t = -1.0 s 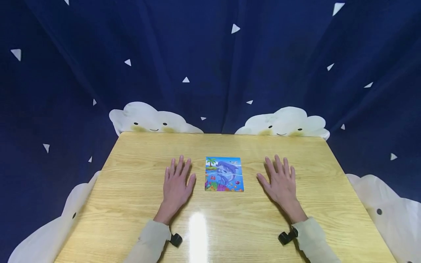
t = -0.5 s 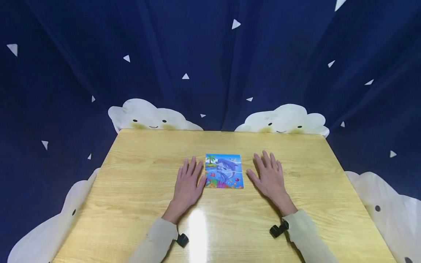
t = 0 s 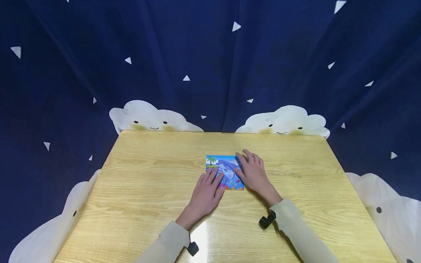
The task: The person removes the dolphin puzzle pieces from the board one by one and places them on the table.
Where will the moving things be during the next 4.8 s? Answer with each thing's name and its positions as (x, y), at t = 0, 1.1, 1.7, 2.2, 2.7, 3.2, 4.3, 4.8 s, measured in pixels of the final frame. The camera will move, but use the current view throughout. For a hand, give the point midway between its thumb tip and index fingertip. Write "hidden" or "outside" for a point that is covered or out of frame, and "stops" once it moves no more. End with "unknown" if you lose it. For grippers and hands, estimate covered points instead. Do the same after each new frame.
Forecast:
left hand: (225, 180) (235, 185) stops
right hand: (237, 161) (218, 162) stops

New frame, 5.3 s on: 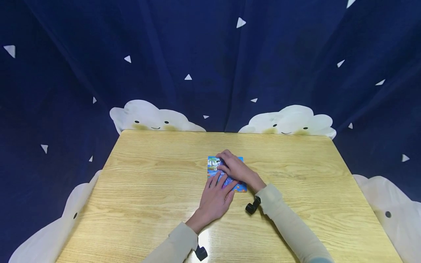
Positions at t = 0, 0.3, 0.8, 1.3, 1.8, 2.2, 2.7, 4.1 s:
palm tree puzzle piece: (214, 161) (214, 161) (216, 160) (227, 154) (247, 152) (254, 151) (254, 153) hidden
right hand: (218, 161) (218, 162) (219, 163) (231, 156) (250, 154) (258, 153) (258, 153) (246, 158)

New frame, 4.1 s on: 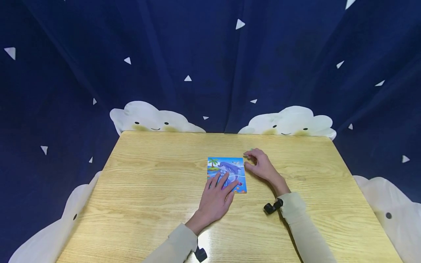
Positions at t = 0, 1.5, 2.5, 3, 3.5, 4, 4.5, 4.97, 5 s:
right hand: (246, 159) (230, 163) stops

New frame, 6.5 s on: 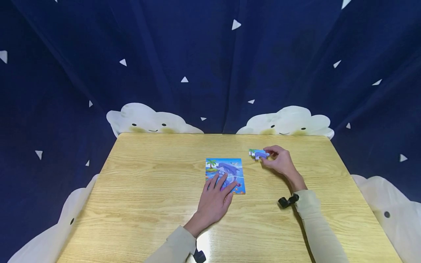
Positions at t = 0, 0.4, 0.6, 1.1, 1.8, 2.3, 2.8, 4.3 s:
right hand: (264, 155) (272, 153) (271, 154) (272, 154) (272, 154) (271, 154) (257, 161) (239, 164)

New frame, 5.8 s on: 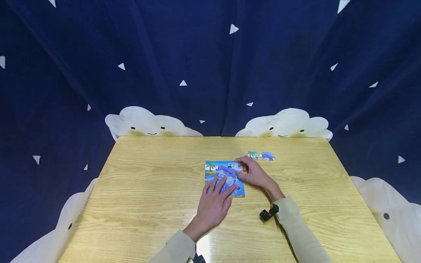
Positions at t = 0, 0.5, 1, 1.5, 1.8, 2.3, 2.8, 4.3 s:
blue sky corner puzzle piece: (234, 167) (233, 167) (233, 167) (235, 167) (235, 167) (235, 167) (237, 168) (279, 156)
right hand: (237, 168) (236, 167) (236, 168) (237, 168) (238, 168) (238, 168) (238, 169) (283, 157)

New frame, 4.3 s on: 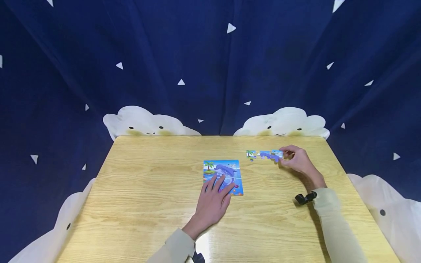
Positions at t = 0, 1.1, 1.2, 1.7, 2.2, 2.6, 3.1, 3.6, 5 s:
right hand: (281, 156) (284, 156) (284, 155) (283, 154) (267, 161) (246, 168) (222, 173) (217, 175) (214, 175)

